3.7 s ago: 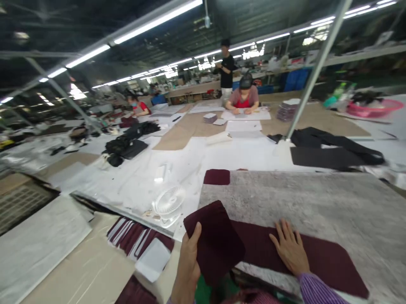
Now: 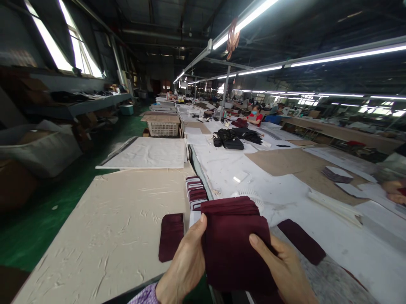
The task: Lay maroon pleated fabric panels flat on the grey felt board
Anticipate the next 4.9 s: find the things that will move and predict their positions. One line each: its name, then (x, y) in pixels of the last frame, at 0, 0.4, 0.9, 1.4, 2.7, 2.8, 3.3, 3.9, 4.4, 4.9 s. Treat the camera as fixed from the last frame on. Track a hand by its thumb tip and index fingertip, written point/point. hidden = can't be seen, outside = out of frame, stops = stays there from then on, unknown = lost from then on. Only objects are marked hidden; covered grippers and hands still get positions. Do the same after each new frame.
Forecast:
left hand: (206, 213)/(221, 207) (206, 211)/(224, 210) (206, 209)/(224, 211) (204, 207)/(224, 207) (226, 229)/(227, 221) (226, 227)/(228, 218) (213, 212)/(221, 212) (209, 221)/(222, 214) (233, 237)/(231, 224) (227, 228)/(230, 224)
right hand: (249, 234)/(240, 229) (245, 234)/(236, 230) (245, 231)/(234, 229) (246, 229)/(237, 222) (248, 232)/(245, 222) (246, 230)/(241, 222) (246, 232)/(240, 223) (245, 231)/(239, 222) (247, 229)/(241, 220) (246, 235)/(248, 222)

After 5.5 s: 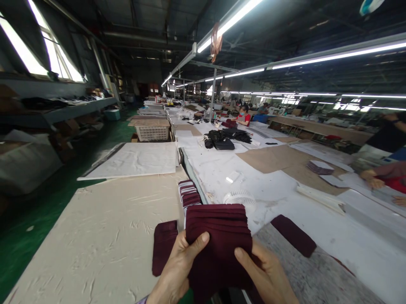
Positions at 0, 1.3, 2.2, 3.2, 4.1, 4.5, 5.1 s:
left hand: (211, 232)/(213, 230) (194, 213)/(207, 211) (201, 249)/(205, 221) (210, 241)/(213, 229) (198, 220)/(209, 220) (201, 221)/(211, 223) (193, 225)/(207, 221)
right hand: (236, 243)/(226, 239) (238, 242)/(230, 231) (238, 242)/(228, 234) (234, 244)/(230, 228) (231, 246)/(225, 232) (231, 245)/(225, 232) (233, 243)/(229, 228)

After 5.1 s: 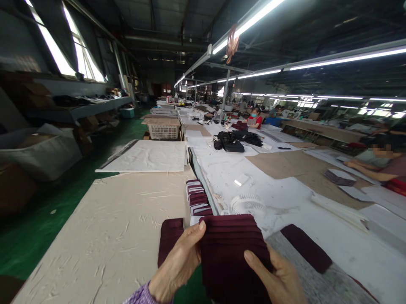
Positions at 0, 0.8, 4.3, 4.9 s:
left hand: (205, 223)/(218, 221) (225, 247)/(231, 231) outside unknown
right hand: (246, 247)/(240, 231) (251, 243)/(251, 223) outside outside

